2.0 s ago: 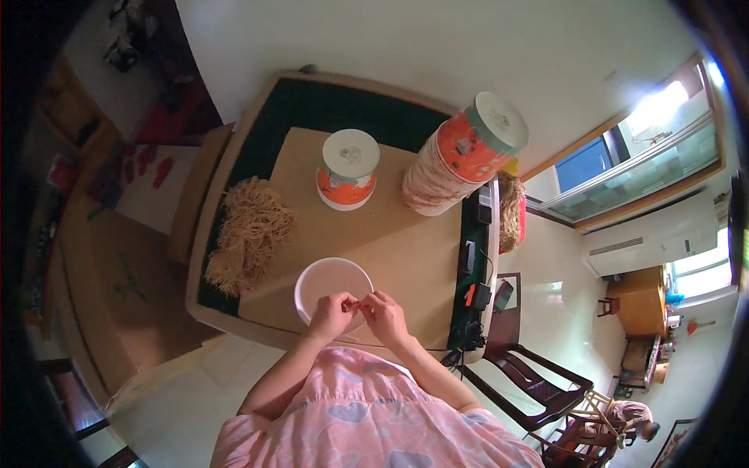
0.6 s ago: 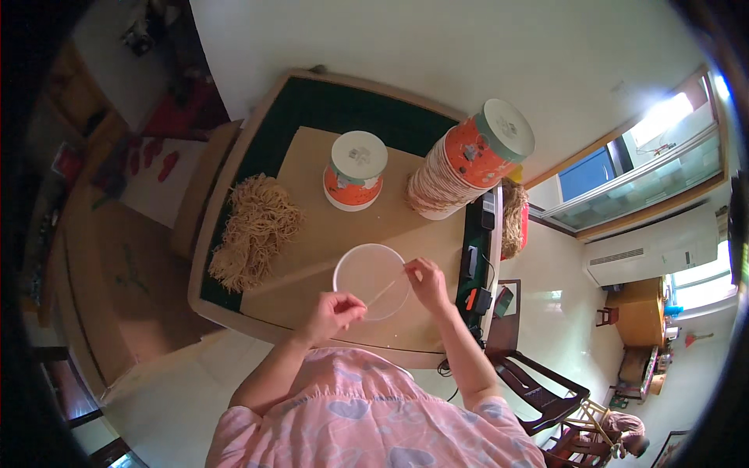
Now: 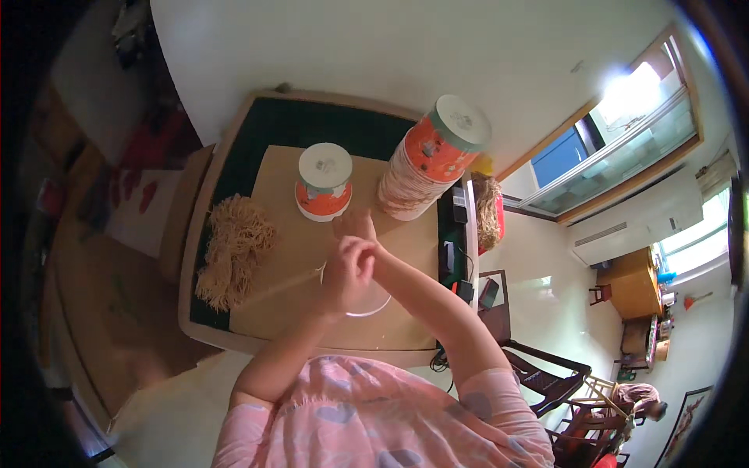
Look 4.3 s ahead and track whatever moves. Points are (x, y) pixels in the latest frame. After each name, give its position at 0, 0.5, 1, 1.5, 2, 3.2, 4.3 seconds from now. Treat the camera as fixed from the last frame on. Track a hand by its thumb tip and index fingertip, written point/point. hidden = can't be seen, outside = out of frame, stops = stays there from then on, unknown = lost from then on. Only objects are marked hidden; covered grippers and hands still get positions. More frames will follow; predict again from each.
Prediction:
orange paper bucket with white interior: (360, 288) (360, 288) (360, 288) (360, 288) (350, 273) (348, 263) (324, 269)
piece of beige twine: hidden hidden hidden hidden (328, 283) (331, 289) (325, 308)
left hand: (368, 261)/(369, 251) (414, 288)/(415, 277) (412, 289)/(412, 276) (361, 302)/(357, 302) (310, 308)/(303, 294) (335, 311)/(338, 312) (323, 283)/(325, 272)
right hand: (344, 234)/(345, 228) (364, 219)/(369, 216) (363, 226)/(363, 226) (349, 280)/(348, 272) (384, 291)/(379, 286) (357, 308)/(351, 301) (355, 312)/(353, 297)

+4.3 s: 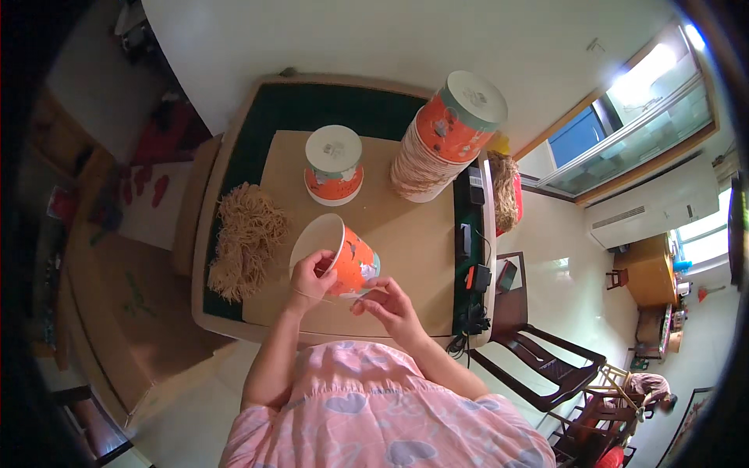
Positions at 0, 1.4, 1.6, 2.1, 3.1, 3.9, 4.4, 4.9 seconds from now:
orange paper bucket with white interior: (335, 257) (321, 257) (320, 257) (314, 259) (328, 265) (328, 265) (324, 258) (325, 257)
piece of beige twine: (336, 298) (335, 278) (332, 277) (355, 283) (353, 329) (365, 288) (368, 274) (350, 275)
left hand: (334, 271)/(336, 260) (346, 281)/(343, 272) (346, 282)/(344, 272) (350, 282)/(347, 274) (350, 332)/(353, 327) (366, 289)/(361, 283) (358, 279)/(355, 272) (344, 279)/(347, 268)
right hand: (367, 303)/(364, 287) (354, 290)/(355, 271) (358, 289)/(358, 273) (364, 289)/(365, 276) (369, 325)/(369, 316) (370, 295)/(373, 291) (377, 276)/(378, 277) (356, 278)/(357, 274)

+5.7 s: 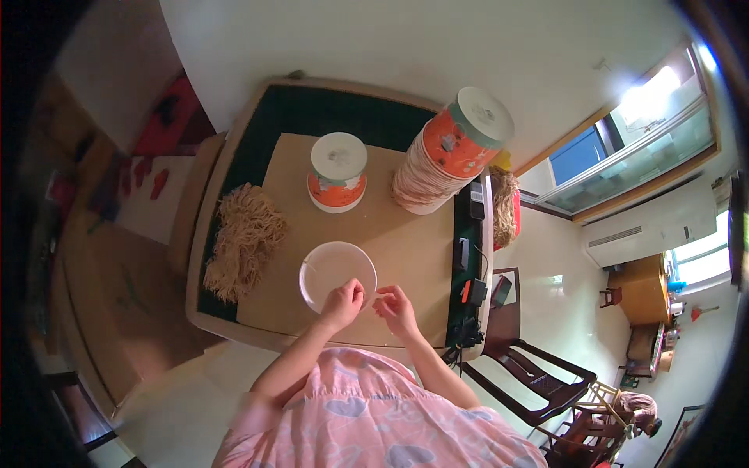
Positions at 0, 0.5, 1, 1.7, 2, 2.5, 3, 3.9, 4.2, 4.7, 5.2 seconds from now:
left hand: (361, 293)/(360, 293) (350, 298)/(348, 296) (356, 294)/(354, 293) (353, 292)/(352, 292) (352, 292)/(350, 292) (355, 293)/(353, 293) (358, 293)/(356, 292) (349, 295)/(344, 294) (353, 298)/(353, 300) (362, 296)/(362, 307) (362, 297)/(362, 302)
right hand: (377, 302)/(378, 295) (413, 366)/(403, 345) outside (394, 372)/(366, 358) (436, 401)/(417, 401) (371, 307)/(373, 307) (370, 303)/(374, 297) (361, 321)/(357, 310) (360, 307)/(361, 301) stops

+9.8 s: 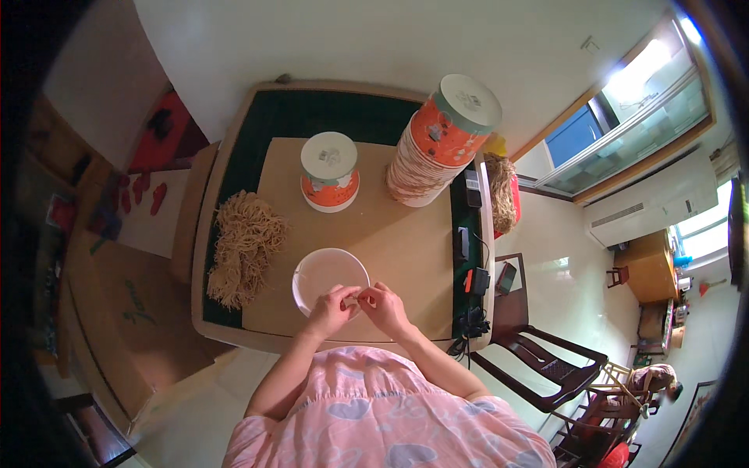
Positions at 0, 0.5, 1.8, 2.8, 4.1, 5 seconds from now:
orange paper bucket with white interior: (330, 282) (330, 282) (330, 282) (330, 282) (331, 285) (343, 299)
left hand: (356, 303)/(357, 288) (351, 300)/(350, 296) (355, 305)/(352, 296) (350, 291)/(349, 295) (359, 305)/(360, 304) (310, 287)/(315, 291)
right hand: (362, 301)/(363, 298) (362, 301)/(363, 297) (360, 299)/(362, 295) (363, 299)/(365, 296) (372, 295)/(372, 291) (369, 274)/(367, 278)

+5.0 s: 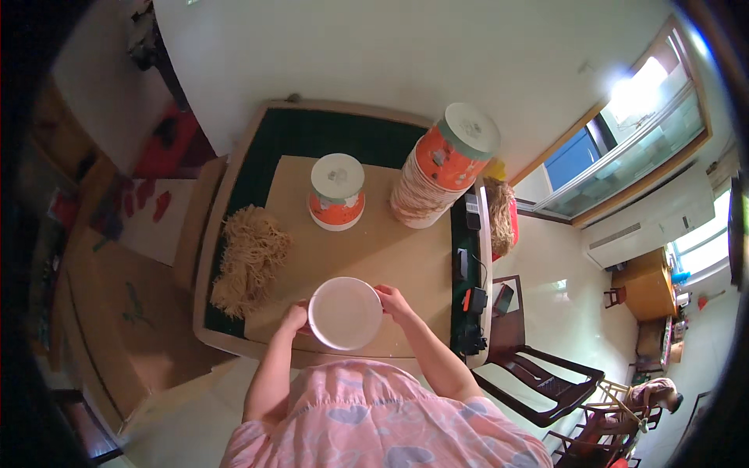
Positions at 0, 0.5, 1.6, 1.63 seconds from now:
orange paper bucket with white interior: (345, 314) (353, 331) (489, 104) (487, 108)
left hand: (312, 302)/(317, 306) (325, 306)/(329, 315) (291, 298)/(293, 288) (287, 299)/(290, 290)
right hand: (370, 291)/(368, 295) (370, 303)/(367, 304) (492, 98)/(502, 85) (484, 103)/(494, 89)

